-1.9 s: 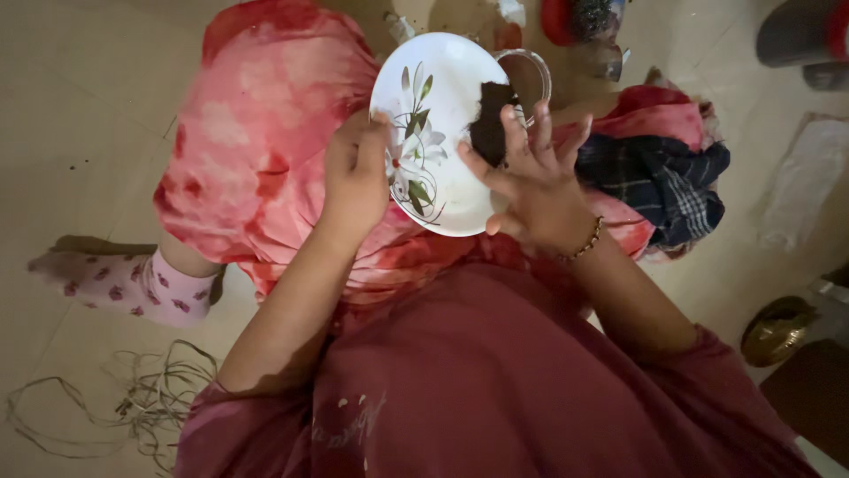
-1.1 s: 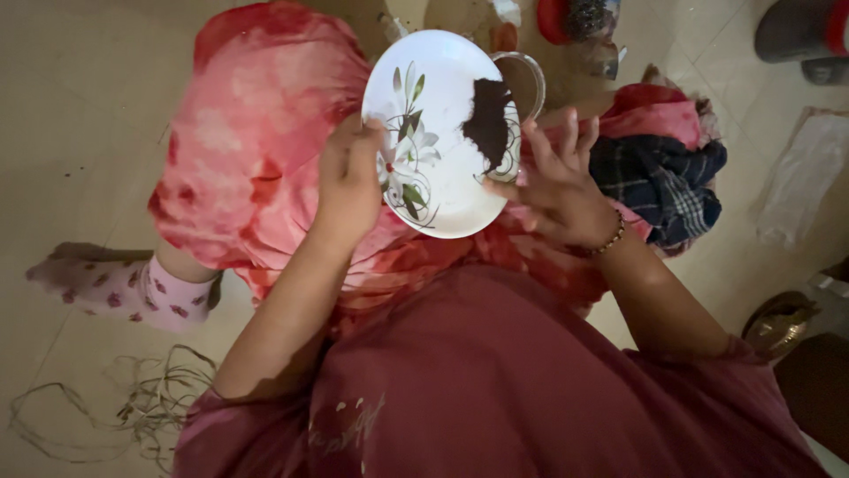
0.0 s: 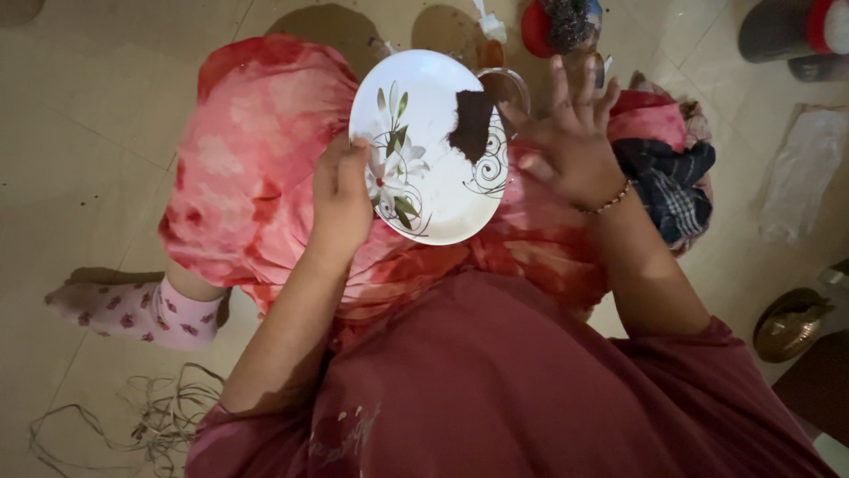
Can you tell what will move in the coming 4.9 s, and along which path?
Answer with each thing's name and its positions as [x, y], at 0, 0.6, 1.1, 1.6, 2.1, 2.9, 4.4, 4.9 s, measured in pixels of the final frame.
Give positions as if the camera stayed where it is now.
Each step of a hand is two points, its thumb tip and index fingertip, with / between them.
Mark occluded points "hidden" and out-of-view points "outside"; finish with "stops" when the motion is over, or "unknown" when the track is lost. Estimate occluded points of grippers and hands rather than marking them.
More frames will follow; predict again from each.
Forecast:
right hand: [517, 164]/[504, 116] [485, 222]/[450, 163] [478, 201]/[452, 138] [483, 190]/[464, 124] [486, 184]/[470, 118] [475, 179]/[457, 105] [463, 166]/[463, 101] [464, 168]/[479, 109]

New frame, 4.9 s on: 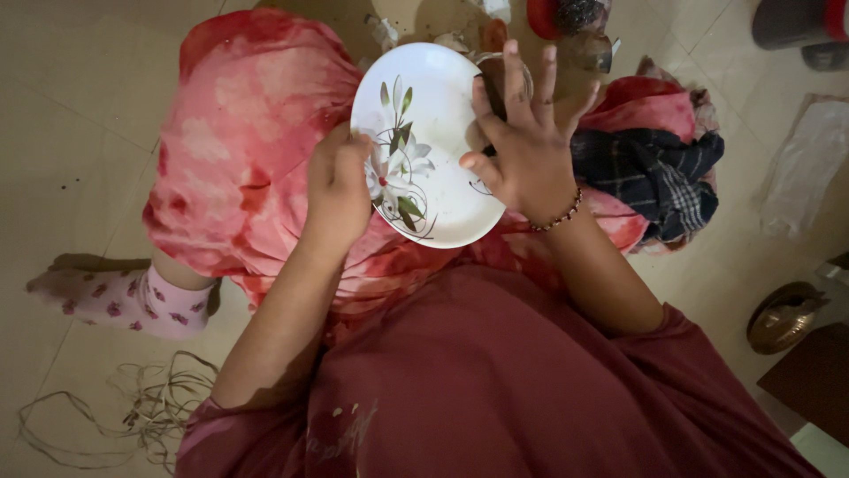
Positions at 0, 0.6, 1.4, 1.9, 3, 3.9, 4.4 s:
right hand: [464, 157]/[478, 94] [464, 139]/[476, 79] [491, 217]/[467, 156] [494, 193]/[476, 128] [490, 168]/[474, 95] [505, 145]/[496, 80] [513, 144]/[501, 82]

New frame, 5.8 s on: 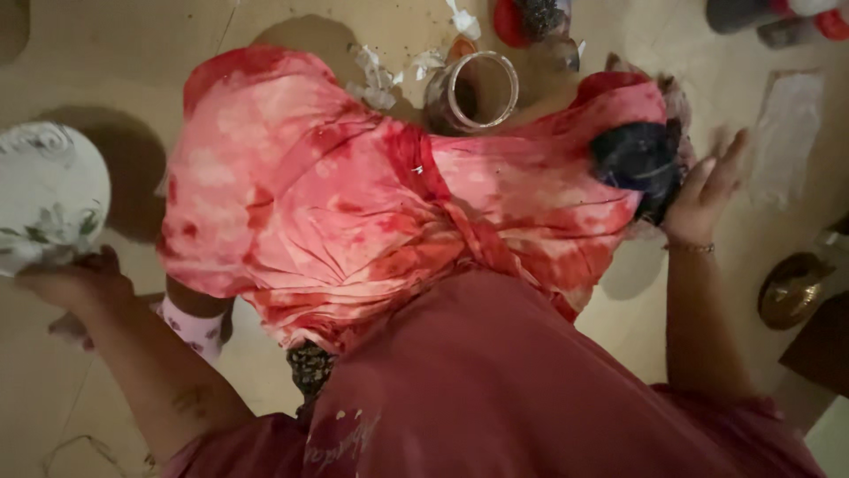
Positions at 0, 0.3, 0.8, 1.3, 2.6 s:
white floral plate: [37, 197] [95, 214] [79, 212] [87, 219] [21, 233]
clear plastic jar: [471, 96] [471, 96] outside outside [457, 137]
dark plaid cloth: [641, 162] [641, 162] [641, 162] [641, 162] [660, 119]
left hand: outside/[20, 219] [51, 265]/[72, 239] [77, 249]/[92, 231] [90, 262]/[60, 281] [428, 199]/[409, 105]
right hand: [694, 164]/[732, 129] [480, 153]/[521, 48] [437, 2]/outside [403, 14]/outside [647, 134]/[664, 102]

